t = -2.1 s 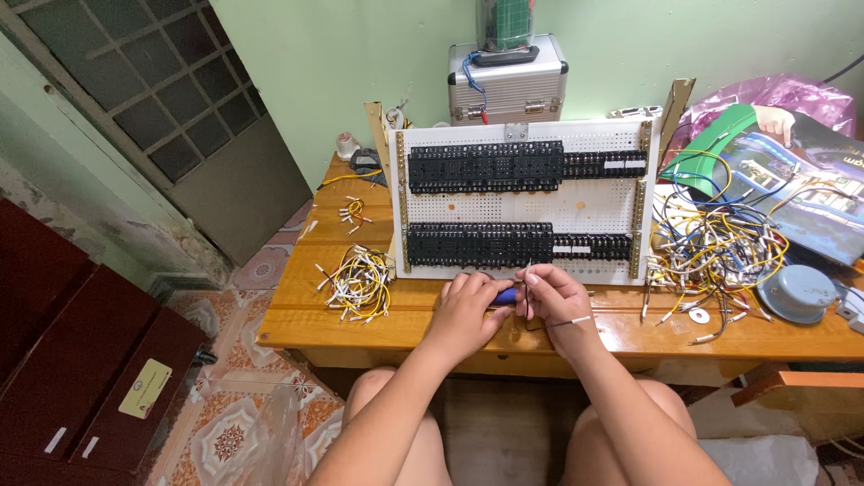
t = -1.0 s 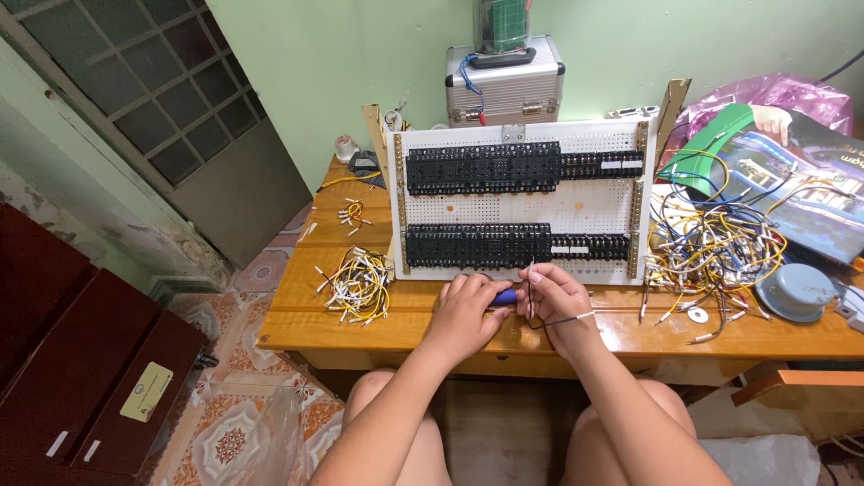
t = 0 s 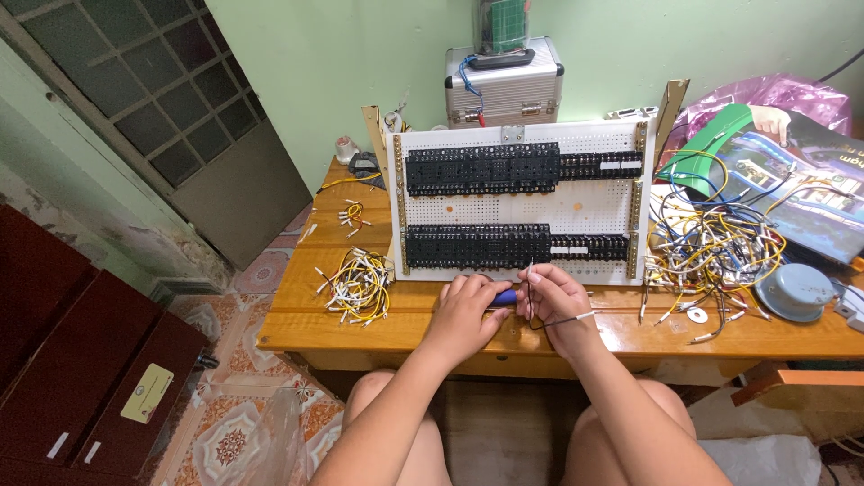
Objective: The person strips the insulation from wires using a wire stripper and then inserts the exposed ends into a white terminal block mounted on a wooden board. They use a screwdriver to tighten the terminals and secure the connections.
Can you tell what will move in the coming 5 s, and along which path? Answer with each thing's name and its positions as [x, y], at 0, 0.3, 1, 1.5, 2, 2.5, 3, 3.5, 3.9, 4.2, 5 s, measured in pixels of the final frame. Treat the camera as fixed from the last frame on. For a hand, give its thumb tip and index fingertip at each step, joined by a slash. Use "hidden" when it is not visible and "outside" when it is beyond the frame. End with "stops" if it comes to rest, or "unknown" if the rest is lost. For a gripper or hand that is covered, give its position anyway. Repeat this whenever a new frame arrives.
blue and orange screwdriver: [508, 297] [508, 297] [508, 297] [508, 297] [508, 297] [508, 297] [508, 297] [508, 297] [517, 299] [502, 290] [562, 155]
short black wire with white ferrules: [536, 327] [536, 327] [537, 327] [536, 327] [536, 326] [536, 327] [536, 325] [536, 325] [561, 275] [582, 248] [558, 190]
left hand: [508, 314]/[507, 287] [508, 315]/[507, 287] [507, 315]/[506, 287] [508, 314]/[506, 286] [508, 314]/[507, 287] [508, 314]/[508, 286] [509, 314]/[507, 285] [509, 315]/[507, 286] [506, 312]/[508, 291] [501, 298]/[500, 279] [573, 171]/[568, 146]
right hand: [531, 274]/[521, 272] [532, 274]/[522, 271] [531, 273]/[521, 271] [530, 273]/[520, 271] [530, 275]/[520, 272] [531, 275]/[521, 271] [530, 273]/[520, 271] [531, 273]/[521, 270] [575, 239]/[567, 237] [586, 206]/[581, 206] [563, 196]/[562, 200]

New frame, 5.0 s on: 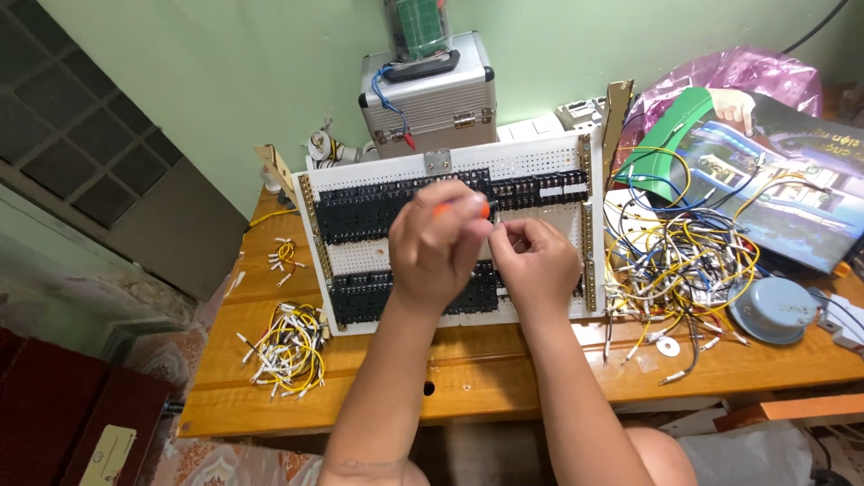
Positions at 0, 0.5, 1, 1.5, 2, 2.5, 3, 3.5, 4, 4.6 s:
blue and orange screwdriver: [473, 211] [486, 234] [506, 251] [506, 247] [493, 241] [497, 238] [494, 224] hidden hidden [494, 238]
left hand: [490, 228]/[478, 200] [521, 248]/[529, 225] [533, 257]/[554, 255] [526, 261]/[556, 246] [514, 259]/[533, 243] [533, 255]/[554, 222] [525, 249]/[530, 209] [513, 231]/[524, 200] [511, 239]/[521, 203] [520, 257]/[534, 234]
right hand: [502, 230]/[501, 234] [508, 232]/[513, 253] [506, 242]/[506, 242] [510, 241]/[509, 248] [503, 242]/[508, 251] [506, 246]/[516, 250] [507, 237]/[503, 241] [509, 235]/[504, 235] [507, 225]/[502, 224] [511, 229]/[511, 243]

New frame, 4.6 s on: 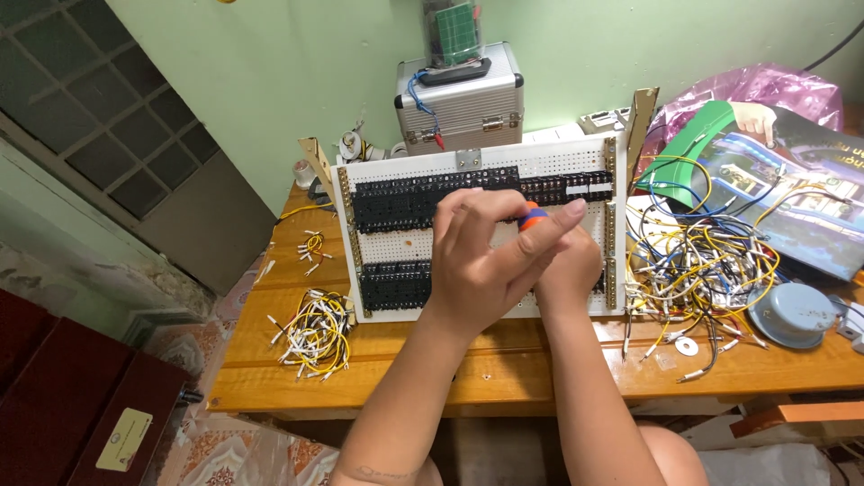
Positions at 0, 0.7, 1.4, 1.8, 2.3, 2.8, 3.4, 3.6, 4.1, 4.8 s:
blue and orange screwdriver: [532, 217] [535, 219] [539, 220] [534, 220] [547, 239] [529, 235] [515, 232] [511, 232] [460, 222] [501, 244]
short black wire with white ferrules: hidden hidden hidden hidden hidden hidden [539, 249] [547, 252] [543, 236] [552, 220]
left hand: [556, 236]/[571, 213] [556, 235]/[571, 204] [553, 245]/[571, 205] [546, 228]/[565, 205] [542, 230]/[560, 202] [522, 233]/[540, 197] [494, 231]/[540, 208] [502, 236]/[542, 222] [477, 216]/[490, 174] [532, 229]/[537, 237]
right hand: [537, 224]/[536, 238] [539, 227]/[549, 252] [551, 221]/[550, 256] [546, 227]/[552, 255] [545, 225]/[547, 252] [532, 245]/[526, 245] [550, 271]/[543, 267] [551, 260]/[548, 256] [556, 250]/[546, 242] [563, 220]/[573, 211]

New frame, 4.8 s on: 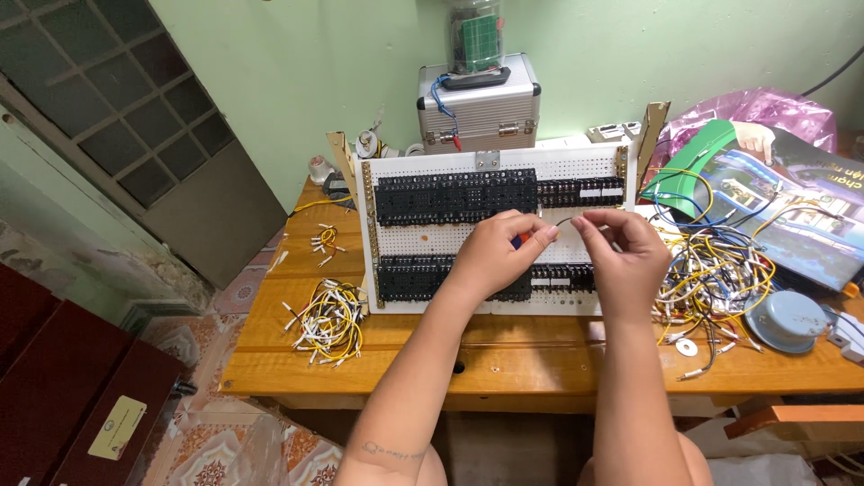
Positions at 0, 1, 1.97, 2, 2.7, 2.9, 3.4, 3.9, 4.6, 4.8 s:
blue and orange screwdriver: [520, 240] [512, 245] [515, 246] [515, 246] [511, 239] [515, 241] [520, 239] [505, 251] [514, 251] [504, 241]
short black wire with white ferrules: [568, 220] [547, 232] [559, 227] [558, 227] [539, 242] [542, 243] [546, 252] [556, 228] stops
left hand: [551, 227]/[553, 235] [535, 237]/[547, 227] [545, 240]/[556, 232] [544, 240]/[555, 231] [535, 246]/[544, 203] [537, 245]/[532, 197] [545, 240]/[543, 208] [524, 252]/[533, 245] [541, 244]/[537, 253] [529, 234]/[529, 234]
right hand: [578, 221]/[589, 213] [563, 247]/[555, 238] [574, 226]/[574, 212] [572, 229]/[573, 214] [540, 267]/[545, 252] [545, 242]/[552, 231] [541, 275]/[544, 243] [555, 240]/[553, 231] [561, 227]/[549, 216] [564, 224]/[553, 225]

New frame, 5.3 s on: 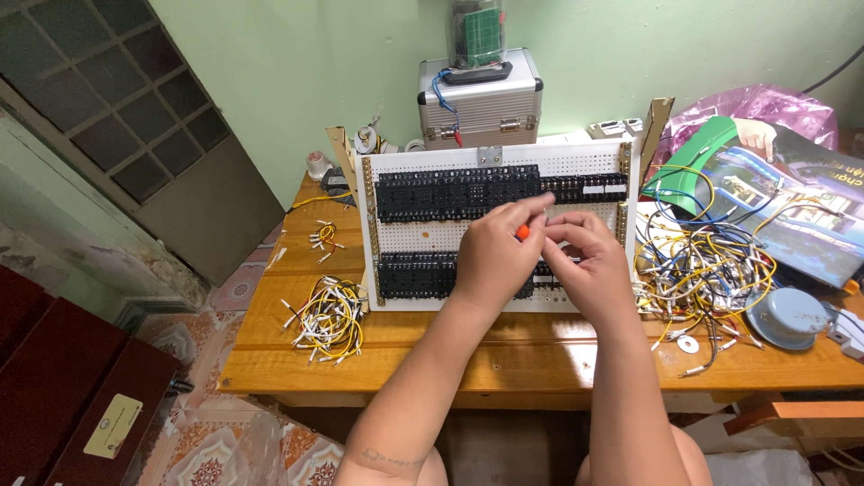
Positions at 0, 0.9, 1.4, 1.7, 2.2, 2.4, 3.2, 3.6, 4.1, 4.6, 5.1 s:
blue and orange screwdriver: [521, 234] [518, 229] [523, 235] [504, 229] [521, 247] [519, 246] [513, 242] [527, 248] [495, 277] [515, 235] [512, 240]
short black wire with white ferrules: [547, 227] [554, 217] [544, 237] [544, 234] [549, 236] [549, 238] [551, 232] [574, 213] [546, 234] [552, 231] [556, 225]
left hand: [538, 216]/[551, 195] [550, 211]/[553, 197] [544, 230]/[558, 198] [527, 228]/[534, 201] [541, 245]/[549, 242] [540, 249]/[548, 245] [546, 242]/[553, 238] [557, 240]/[561, 238] [547, 213]/[549, 215] [553, 221]/[556, 214] [546, 238]/[554, 226]
right hand: [539, 240]/[535, 237] [551, 231]/[549, 208] [539, 250]/[544, 239] [541, 247]/[544, 237] [542, 253]/[541, 250] [541, 263]/[542, 261] [565, 253]/[556, 242] [609, 206]/[610, 200] [557, 239]/[548, 237] [566, 247]/[557, 239] [570, 214]/[568, 207]

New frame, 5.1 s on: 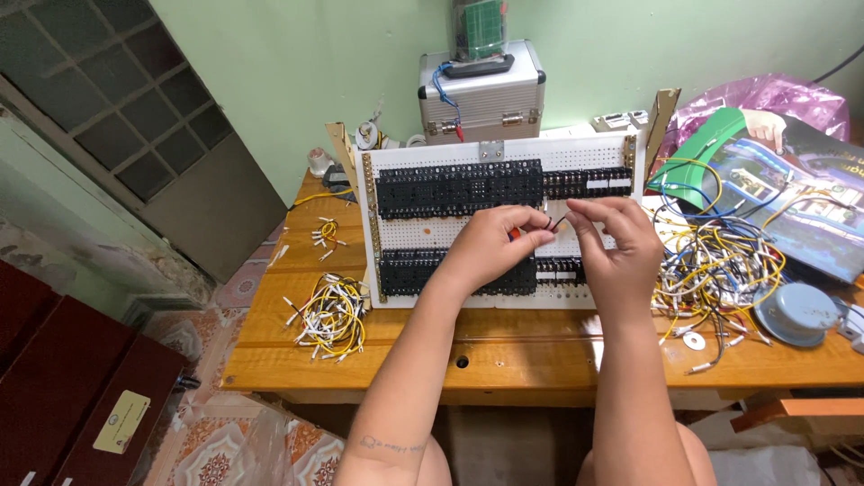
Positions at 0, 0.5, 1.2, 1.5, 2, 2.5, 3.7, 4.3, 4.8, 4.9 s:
blue and orange screwdriver: [514, 235] [504, 254] [490, 278] [487, 281] [485, 280] [486, 279] [506, 231] [488, 281] stops
short black wire with white ferrules: [559, 220] [558, 219] [554, 214] [553, 220] [550, 223] [549, 224] [544, 229] [547, 237] stops
right hand: [574, 208]/[571, 201] [577, 206]/[572, 200] [553, 222]/[551, 214] [545, 234]/[548, 214] [543, 240]/[542, 217] [542, 240]/[545, 212] [548, 242]/[546, 228] [543, 251]/[544, 228] [535, 258]/[540, 228] [539, 258]/[543, 228]

